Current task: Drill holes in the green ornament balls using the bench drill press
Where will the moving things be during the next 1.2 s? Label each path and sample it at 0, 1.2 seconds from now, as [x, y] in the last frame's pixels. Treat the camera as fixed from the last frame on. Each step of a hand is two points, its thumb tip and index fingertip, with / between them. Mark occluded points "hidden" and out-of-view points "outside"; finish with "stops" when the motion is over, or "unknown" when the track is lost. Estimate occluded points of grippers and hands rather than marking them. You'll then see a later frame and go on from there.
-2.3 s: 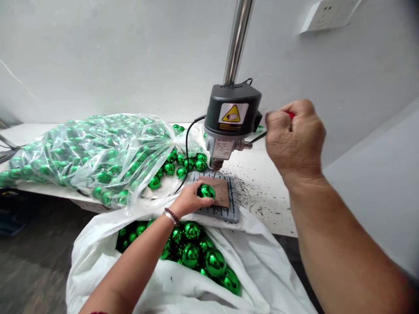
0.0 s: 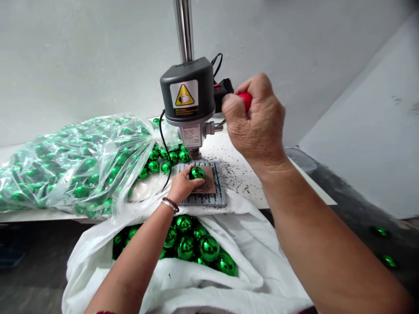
drill press feed lever with red knob: [244, 101] [233, 160]
right hand: [229, 97]/[235, 103] [224, 152]/[225, 158]

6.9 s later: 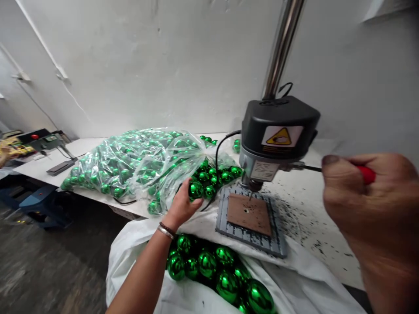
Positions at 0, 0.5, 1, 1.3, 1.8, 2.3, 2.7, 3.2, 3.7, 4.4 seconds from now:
drill press feed lever with red knob: [362, 174] [364, 175] [361, 174] [361, 173] [360, 172] [360, 172] [365, 175] [368, 177] [358, 193] [369, 156]
green ornament ball: [196, 189] [220, 201] [235, 203] [238, 203] [242, 203] [248, 204] [249, 207] [250, 207] [250, 207] [243, 209]
left hand: [201, 200]/[193, 180] [229, 206]/[219, 192] [237, 199]/[234, 191] [247, 212]/[239, 194] [249, 206]/[241, 194] [257, 214]/[251, 197] [258, 217]/[252, 197] [256, 219]/[250, 197] [256, 219]/[252, 199] [249, 223]/[247, 204]
right hand: [323, 159]/[332, 169] [337, 157]/[338, 169] [337, 156]/[336, 167] [338, 156]/[337, 167] [339, 156]/[335, 167] [339, 157]/[337, 168] [337, 158]/[341, 169] [334, 161]/[341, 173] [332, 177]/[340, 185] [327, 142]/[343, 155]

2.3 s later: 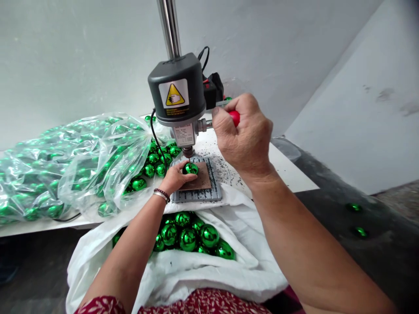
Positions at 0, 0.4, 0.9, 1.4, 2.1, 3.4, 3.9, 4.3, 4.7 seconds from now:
drill press feed lever with red knob: [232, 118] [233, 119] [235, 120] [233, 135] [235, 102] [235, 110] [235, 111] [235, 112] [235, 119]
green ornament ball: [191, 170] [193, 172] [194, 172] [194, 172] [188, 176] [176, 226] stops
left hand: [197, 176]/[193, 163] [199, 178]/[194, 163] [198, 180]/[193, 163] [198, 180]/[194, 165] [192, 185]/[189, 170] unknown
right hand: [217, 108]/[222, 118] [215, 109]/[223, 119] [215, 112]/[224, 122] [218, 127]/[226, 133] [212, 97]/[223, 106] [215, 100]/[225, 111] [217, 100]/[225, 111] [217, 101]/[226, 112] [215, 108]/[225, 117]

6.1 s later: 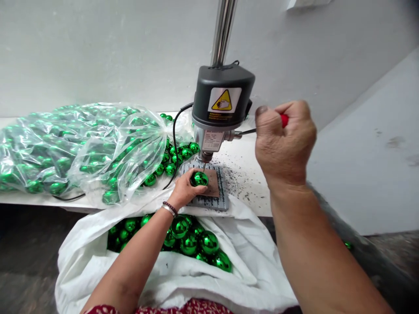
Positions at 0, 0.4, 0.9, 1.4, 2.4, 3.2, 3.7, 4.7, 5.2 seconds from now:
drill press feed lever with red knob: [282, 120] [280, 125] [281, 125] [280, 125] [278, 135] [265, 159] [284, 104] [281, 117] [280, 122]
green ornament ball: [150, 180] [159, 177] [171, 173] [194, 171] [204, 176] [203, 176] [197, 179] [204, 254] [204, 254]
green ornament ball: hidden hidden hidden hidden hidden hidden hidden [173, 169] [182, 172]
left hand: [207, 189]/[204, 174] [154, 176]/[156, 170] [173, 181]/[170, 168] [197, 171]/[193, 166] [207, 182]/[201, 168] [207, 184]/[203, 170] [203, 185]/[196, 173] [171, 177]/[173, 164] unknown
right hand: [259, 106]/[269, 119] [258, 113]/[266, 122] [257, 113]/[268, 123] [261, 111]/[269, 123] [260, 121]/[264, 130] [251, 152]/[255, 159] [263, 93]/[276, 108] [258, 105]/[272, 117] [258, 109]/[270, 120]

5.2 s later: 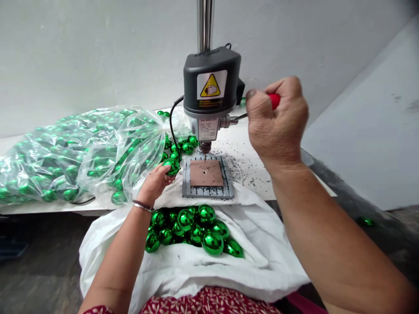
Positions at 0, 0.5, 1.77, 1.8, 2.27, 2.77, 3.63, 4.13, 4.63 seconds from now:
drill press feed lever with red knob: [272, 101] [271, 103] [270, 103] [271, 103] [271, 107] [267, 125] [272, 92] [273, 99] [273, 102]
green ornament ball: [184, 167] [195, 169] [202, 166] [202, 166] [204, 167] [206, 169] [200, 171] [170, 242] [170, 242]
green ornament ball: hidden hidden hidden hidden hidden hidden hidden [161, 166] [174, 162]
right hand: [248, 92]/[261, 101] [250, 91]/[261, 103] [250, 91]/[268, 105] [249, 91]/[267, 104] [250, 96]/[259, 109] [251, 115]/[258, 124] [250, 84]/[262, 96] [249, 92]/[261, 100] [248, 95]/[261, 103]

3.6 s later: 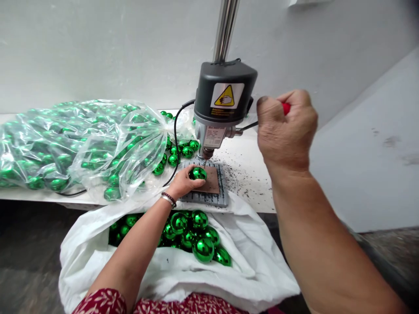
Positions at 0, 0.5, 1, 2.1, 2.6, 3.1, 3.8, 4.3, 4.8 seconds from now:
drill press feed lever with red knob: [283, 109] [284, 116] [284, 119] [281, 127] [274, 142] [262, 159] [284, 107] [284, 115] [285, 116]
green ornament ball: [198, 175] [160, 243] stops
green ornament ball: hidden [159, 165] [174, 163] [202, 173] [204, 173] [203, 174] [183, 186] [162, 217] [162, 217]
green ornament ball: hidden hidden hidden [151, 174] [151, 174] [151, 174] [151, 174] [150, 174] [172, 165]
left hand: [204, 181]/[202, 169] [160, 168]/[157, 164] [175, 161]/[176, 164] [207, 180]/[200, 164] [208, 181]/[202, 165] [208, 181]/[203, 166] [185, 198]/[184, 179] [152, 175]/[151, 170] [174, 167]/[172, 161]
right hand: [264, 98]/[274, 111] [261, 106]/[272, 115] [261, 108]/[272, 118] [264, 114]/[270, 124] [261, 131]/[265, 138] [251, 150]/[256, 156] [263, 98]/[272, 110] [263, 106]/[272, 115] [263, 106]/[270, 117]

